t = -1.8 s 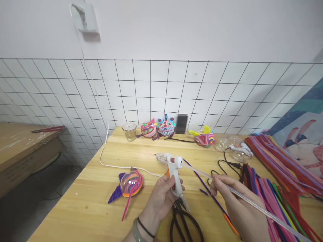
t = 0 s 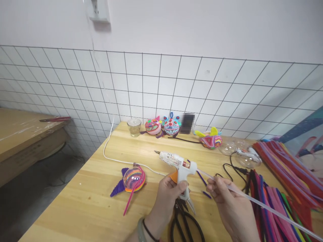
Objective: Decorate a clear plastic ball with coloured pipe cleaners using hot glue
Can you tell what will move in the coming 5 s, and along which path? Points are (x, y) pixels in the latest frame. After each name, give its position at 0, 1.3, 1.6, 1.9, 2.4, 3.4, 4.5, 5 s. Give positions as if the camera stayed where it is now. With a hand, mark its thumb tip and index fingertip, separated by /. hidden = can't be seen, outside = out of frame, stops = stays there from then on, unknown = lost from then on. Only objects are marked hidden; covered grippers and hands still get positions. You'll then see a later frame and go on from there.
white hot glue gun: (181, 169) (197, 182) (194, 184) (196, 184) (199, 182) (182, 157) (179, 159) (179, 159)
long translucent glue stick: (245, 196) (241, 201) (246, 201) (249, 202) (250, 202) (174, 196) (168, 195) (168, 195)
clear plastic ball with rainbow pipe cleaners and purple fin: (134, 179) (134, 179) (134, 179) (136, 180) (138, 174) (146, 164) (160, 172) (157, 173)
left hand: (188, 181)/(185, 182) (146, 191)/(146, 180) (134, 176)/(128, 165) (139, 177)/(135, 169) (133, 165)/(138, 162) (141, 159)/(143, 154) (151, 171)/(147, 166) (153, 172)/(151, 177)
right hand: (215, 179)/(215, 181) (190, 181)/(184, 185) (188, 182)/(183, 191) (189, 182)/(184, 191) (192, 181)/(185, 186) (185, 163)/(182, 156) (159, 163)/(163, 156) (157, 163)/(161, 158)

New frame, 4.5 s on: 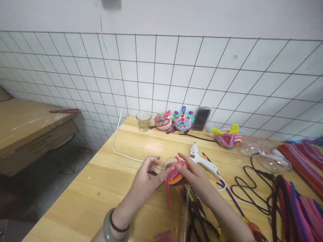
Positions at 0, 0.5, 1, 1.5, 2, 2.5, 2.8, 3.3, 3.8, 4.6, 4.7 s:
clear plastic ball with rainbow pipe cleaners and purple fin: (174, 171) (172, 172) (172, 170) (170, 170) (176, 160) (170, 162) (163, 165) (162, 168) (164, 170) (160, 166) (155, 163)
left hand: (167, 170)/(160, 164) (169, 172)/(166, 177) (171, 176)/(168, 175) (169, 171)/(164, 172) (179, 186)/(175, 185) (168, 168)/(160, 157) (170, 171)/(160, 156) (173, 175)/(160, 157) (174, 178)/(164, 157) (169, 174)/(157, 155) (165, 169)/(152, 152)
right hand: (175, 162)/(176, 154) (173, 162)/(174, 156) (174, 160)/(173, 156) (173, 160)/(171, 159) (184, 160)/(186, 154) (176, 169)/(184, 155) (166, 172)/(172, 159) (181, 170)/(177, 165) (173, 177)/(171, 177) (190, 162)/(187, 163) (201, 160)/(198, 158)

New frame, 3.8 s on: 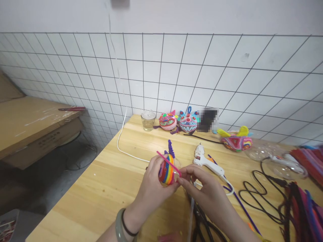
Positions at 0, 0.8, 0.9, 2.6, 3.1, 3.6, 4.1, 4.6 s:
white hot glue gun: (204, 161) (204, 161) (201, 158) (219, 182) (213, 186) (207, 189) stops
long translucent glue stick: (192, 208) (192, 208) (193, 201) (284, 216) (278, 219) (273, 222) (280, 224) (287, 224)
clear plastic ball with rainbow pipe cleaners and purple fin: (169, 170) (165, 166) (160, 163) (165, 165) (166, 166) stops
left hand: (180, 179)/(170, 157) (174, 175)/(162, 155) (171, 170)/(156, 152) (172, 172)/(165, 155) (173, 174)/(167, 156) stops
right hand: (179, 178)/(177, 178) (196, 164)/(192, 164) (207, 161)/(204, 160) (214, 195)/(209, 203) unknown

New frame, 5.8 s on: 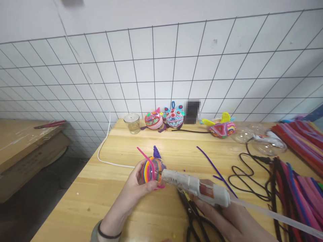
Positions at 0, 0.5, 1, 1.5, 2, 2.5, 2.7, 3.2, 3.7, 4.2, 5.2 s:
white hot glue gun: (194, 186) (194, 185) (194, 186) (196, 183) (208, 164) (199, 163) (198, 162) (200, 164) stops
long translucent glue stick: (273, 215) (276, 214) (275, 214) (274, 210) (272, 179) (257, 176) (259, 179) stops
clear plastic ball with rainbow pipe cleaners and purple fin: (153, 172) (154, 172) (154, 172) (153, 172) (156, 174) (156, 176) (159, 177) (165, 183) stops
left hand: (159, 181)/(155, 161) (158, 182)/(155, 161) (159, 183)/(156, 162) (159, 184)/(156, 161) (159, 186)/(157, 162) (162, 188)/(158, 163) (168, 191)/(160, 164) (175, 200)/(165, 167) (176, 199)/(165, 167) (177, 197)/(164, 167) (176, 194)/(163, 167)
right hand: (195, 199)/(188, 192) (197, 202)/(187, 191) (197, 201)/(187, 193) (196, 197)/(193, 197) (204, 169)/(195, 176) (196, 163)/(202, 175) (200, 166)/(207, 175) (178, 191)/(180, 195) (177, 188)/(181, 194) (174, 186)/(182, 191) (175, 188)/(177, 172)

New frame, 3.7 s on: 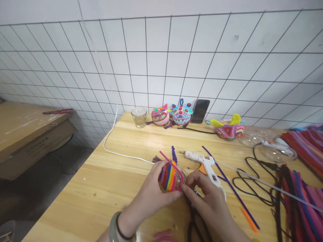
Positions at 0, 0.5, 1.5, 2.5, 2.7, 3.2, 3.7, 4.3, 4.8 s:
clear plastic ball with rainbow pipe cleaners and purple fin: (172, 177) (172, 178) (171, 177) (173, 179) (173, 179) (174, 178) (175, 177) (177, 172) (166, 166)
left hand: (182, 193)/(172, 162) (182, 191)/(170, 162) (181, 188)/(170, 162) (168, 170)/(165, 157) (159, 161)/(166, 161) (169, 173)/(168, 174) (169, 177)/(176, 173) (174, 184)/(179, 167) (169, 177)/(163, 155)
right hand: (184, 183)/(187, 189) (181, 181)/(188, 187) (182, 182)/(182, 168) (179, 183)/(180, 168) (177, 185)/(179, 169) (178, 181)/(179, 168) (180, 178)/(182, 166) (183, 172)/(184, 163) (168, 160)/(169, 156)

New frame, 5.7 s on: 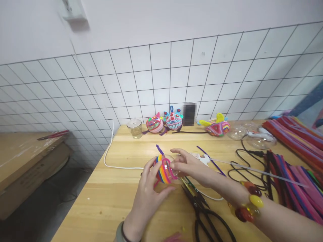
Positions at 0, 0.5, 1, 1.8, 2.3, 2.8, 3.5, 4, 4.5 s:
clear plastic ball with rainbow pipe cleaners and purple fin: (166, 169) (172, 174) (172, 177) (171, 180) (170, 182) stops
left hand: (171, 185)/(163, 161) (165, 178)/(171, 169) (169, 177)/(169, 173) (170, 179)/(167, 179) (170, 180)/(164, 168) (170, 185)/(165, 165) (170, 188)/(167, 166) (170, 189)/(169, 170) (171, 186)/(167, 169)
right hand: (167, 165)/(169, 152) (176, 172)/(178, 158) (175, 176)/(178, 161) (174, 181)/(177, 164) (173, 183)/(176, 165) (173, 186)/(174, 166) (173, 187)/(173, 167) (174, 187)/(173, 166) (174, 182)/(172, 166)

